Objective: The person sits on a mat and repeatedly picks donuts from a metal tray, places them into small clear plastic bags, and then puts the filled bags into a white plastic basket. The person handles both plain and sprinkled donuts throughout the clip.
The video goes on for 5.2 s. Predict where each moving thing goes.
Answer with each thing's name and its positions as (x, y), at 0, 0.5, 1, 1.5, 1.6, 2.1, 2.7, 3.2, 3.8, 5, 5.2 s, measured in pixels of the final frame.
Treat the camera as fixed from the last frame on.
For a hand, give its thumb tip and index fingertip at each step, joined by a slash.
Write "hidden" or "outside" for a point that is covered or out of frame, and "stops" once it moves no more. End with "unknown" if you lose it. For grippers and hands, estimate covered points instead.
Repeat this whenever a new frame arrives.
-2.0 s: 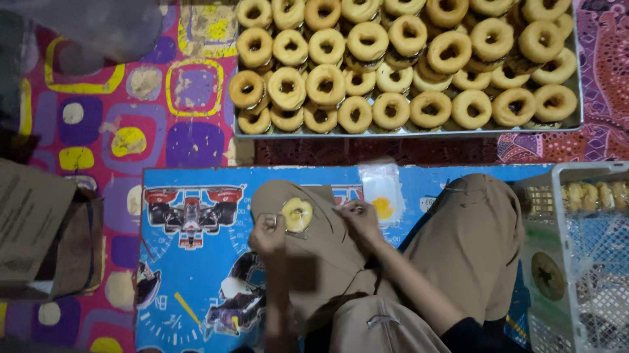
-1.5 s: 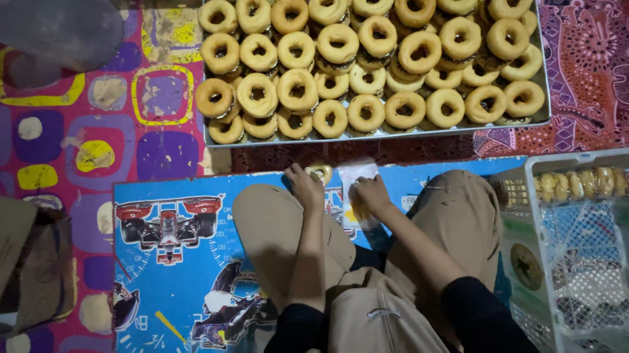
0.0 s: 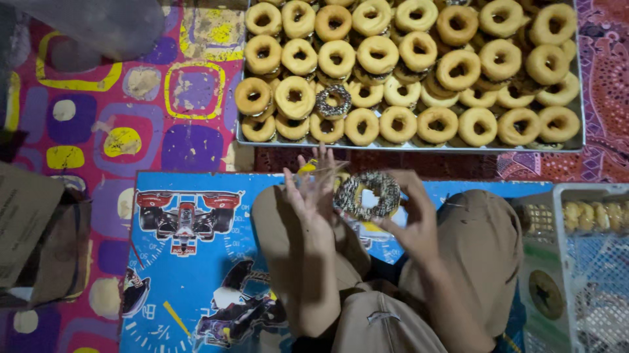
chocolate sprinkle donut: (369, 195) (376, 214) (321, 185) (377, 274) (379, 274) (360, 258) (358, 235) (320, 215) (313, 241) (338, 180) (338, 180)
clear plastic bag with yellow logo: (314, 173) (328, 195) (326, 195) (383, 278) (386, 280) (370, 261) (361, 242) (323, 212) (314, 237) (338, 180) (338, 180)
left hand: (284, 169)/(298, 156) (301, 190)/(306, 176) (317, 200)/(324, 164) (389, 256)/(395, 248) (388, 251)/(396, 248) (366, 242)/(377, 241) (343, 225)/(344, 208) (306, 200)/(304, 200) (286, 216)/(289, 215) (330, 181)/(325, 168) (362, 188)/(356, 172)
right hand: (367, 214)/(382, 180) (380, 242)/(399, 221) (379, 237)/(385, 220) (388, 251)/(390, 235) (391, 258)/(391, 241) (438, 208)/(433, 195) (354, 239)/(363, 193) (348, 196)/(343, 202) (321, 210)/(320, 208) (374, 204)/(372, 197) (377, 207)/(379, 204)

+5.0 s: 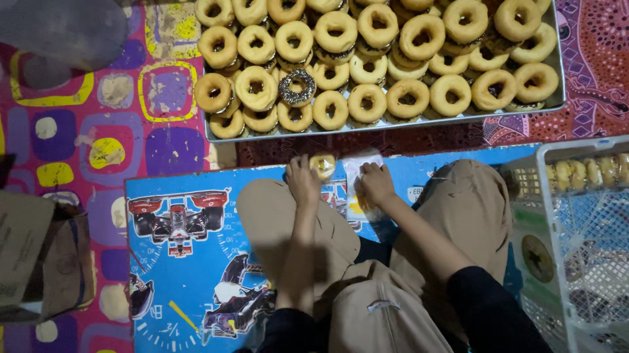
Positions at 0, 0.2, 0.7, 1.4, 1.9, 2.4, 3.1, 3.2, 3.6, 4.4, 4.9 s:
chocolate sprinkle donut: (297, 87) (297, 87) (297, 87) (315, 165) (337, 197) (365, 206) (388, 272) (385, 274) (351, 237) (343, 243) (337, 210)
clear plastic bag with yellow logo: (362, 186) (362, 186) (367, 164) (261, 175) (334, 200) (385, 215) (410, 293) (406, 295) (363, 253) (350, 254) (340, 221)
left hand: (314, 169)/(307, 156) (345, 173)/(337, 157) (325, 192)/(331, 165) (234, 171)/(254, 157) (310, 190)/(331, 152) (342, 189)/(364, 175) (387, 247)/(383, 250) (386, 248)/(385, 250) (342, 213)/(357, 200) (336, 218)/(349, 205) (308, 247)/(290, 221)
right hand: (365, 186)/(362, 179) (367, 189)/(369, 185) (343, 209)/(354, 165) (314, 182)/(327, 151) (361, 225)/(364, 195) (394, 240)/(388, 240) (406, 263)/(399, 248) (399, 250)/(402, 239) (441, 218)/(450, 203) (429, 182)/(424, 164) (316, 225)/(332, 170)

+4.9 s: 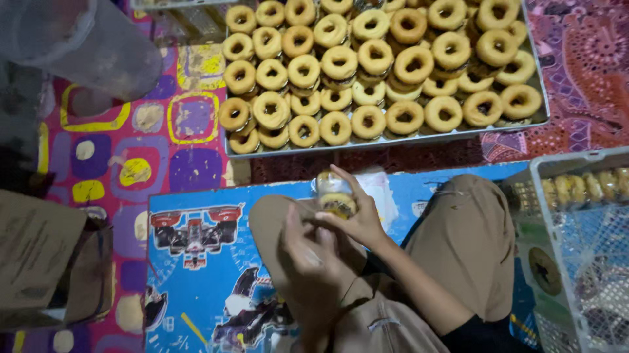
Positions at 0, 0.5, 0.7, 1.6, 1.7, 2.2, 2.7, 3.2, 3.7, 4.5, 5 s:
bagged donut: hidden hidden hidden hidden hidden (457, 274) (561, 250) hidden hidden hidden hidden
chocolate sprinkle donut: (328, 181) (328, 181) (328, 181) (406, 221) (414, 225) (484, 260) (604, 242) hidden hidden hidden hidden
chocolate sprinkle donut: (337, 205) (308, 225) (292, 217) (337, 184) (346, 182) (466, 251) (580, 233) (550, 222) (559, 220) stops
clear plastic bag with yellow logo: (337, 203) (306, 221) (292, 216) (338, 183) (347, 181) (471, 250) (586, 233) (552, 222) hidden hidden hidden
clear plastic bag with yellow logo: hidden (373, 202) (373, 202) (373, 202) (373, 202) (373, 202) (373, 202) (373, 202) (373, 202) (382, 200) (268, 198)
left hand: (310, 229)/(296, 209) (285, 202)/(285, 203) (275, 221)/(273, 226) (340, 173)/(334, 180) (348, 173)/(343, 175) (463, 289)/(457, 224) (495, 252)/(498, 214) (432, 220)/(443, 214) (386, 245)/(385, 232) (395, 208)/(403, 203) (245, 193)/(252, 189)
right hand: (319, 217)/(333, 171) (318, 201)/(316, 204) (309, 220)/(308, 227) (337, 188)/(348, 188) (345, 190)/(358, 183) (449, 277)/(481, 234) (543, 252)/(597, 230) (530, 223)/(573, 216) (440, 197)/(437, 182) (386, 211)/(381, 198) (264, 136)/(291, 122)

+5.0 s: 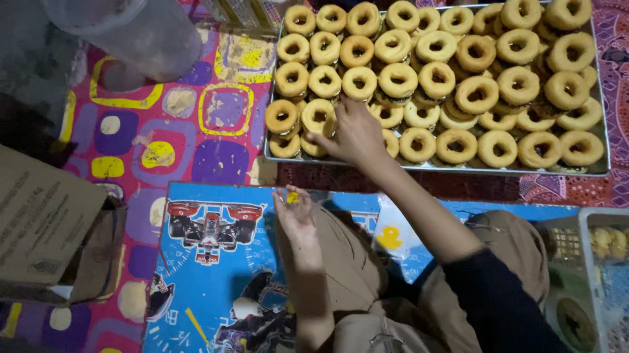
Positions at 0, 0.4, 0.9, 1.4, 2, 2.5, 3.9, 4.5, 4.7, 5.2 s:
chocolate sprinkle donut: (320, 117) (347, 119) (403, 223) (398, 202) (427, 290) (436, 302) (359, 238) (338, 207) (357, 187) (368, 193)
clear plastic bag with yellow logo: (294, 199) (315, 193) (388, 209) (402, 204) (430, 285) (439, 298) (359, 233) (338, 209) (357, 186) (368, 193)
left hand: (274, 193)/(281, 189) (291, 191)/(303, 182) (355, 198)/(371, 183) (400, 213)/(427, 186) (433, 258)/(437, 260) (431, 272)/(430, 276) (344, 203)/(340, 213) (325, 210)/(320, 212) (345, 188)/(340, 185) (407, 208)/(402, 206)
right hand: (312, 143)/(341, 131) (337, 143)/(354, 115) (403, 242)/(427, 220) (436, 236)/(451, 227) (444, 257)/(446, 240) (454, 285)/(449, 265) (376, 201)/(373, 207) (386, 222)/(390, 216) (395, 220)/(399, 212) (410, 225)/(404, 220)

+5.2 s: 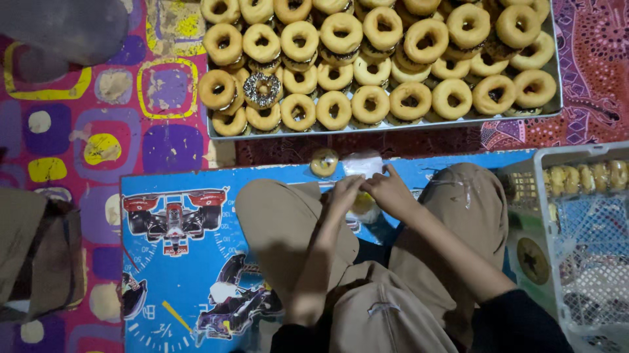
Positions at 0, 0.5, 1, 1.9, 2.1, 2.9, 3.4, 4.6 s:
chocolate sprinkle donut: (217, 89) (217, 89) (223, 102) (372, 197) (365, 197) (379, 204) (408, 273) (373, 201)
clear plastic bag with yellow logo: (363, 194) (285, 182) (240, 192) (349, 186) (346, 184) (378, 202) (407, 268) (373, 197)
left hand: (366, 177)/(362, 175) (258, 182)/(270, 174) (217, 193)/(226, 182) (313, 179)/(328, 156) (322, 184)/(341, 148) (355, 196)/(361, 176) (386, 231)/(387, 237) (362, 241)/(346, 212)
right hand: (372, 193)/(365, 188) (284, 227)/(280, 201) (222, 111)/(228, 86) (368, 217)/(389, 196) (372, 217)/(389, 197) (399, 245)/(398, 243) (402, 247)/(392, 228) (346, 205)/(372, 162)

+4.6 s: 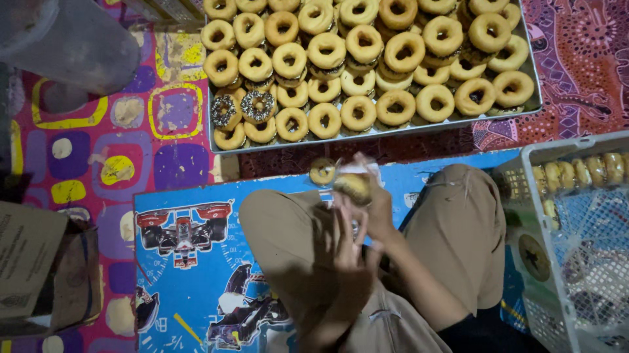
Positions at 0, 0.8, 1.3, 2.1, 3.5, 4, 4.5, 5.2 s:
chocolate sprinkle donut: (352, 187) (301, 182) (321, 170) (328, 176) (328, 176) (328, 176) (328, 176) hidden
chocolate sprinkle donut: (258, 106) (258, 106) (258, 106) (258, 106) (292, 183) (359, 240) (371, 254) (332, 195)
clear plastic bag with yellow logo: (352, 184) (301, 183) (321, 170) (328, 176) (328, 176) (328, 176) (328, 176) hidden
clear plastic bag with yellow logo: hidden (360, 189) (360, 189) (378, 168) (289, 182) (358, 235) (371, 251) (332, 192)
left hand: (347, 228)/(331, 202) (287, 193)/(284, 195) (311, 169)/(302, 173) (379, 211)/(375, 182) (270, 193)/(272, 164) (344, 225)/(356, 213) (361, 240)/(359, 245) (339, 233)/(307, 204)
right hand: (338, 201)/(359, 160) (328, 189)/(324, 196) (365, 197)/(366, 184) (368, 200)/(371, 170) (322, 222)/(317, 191) (356, 226)/(353, 213) (373, 247)/(357, 232) (326, 216)/(336, 177)

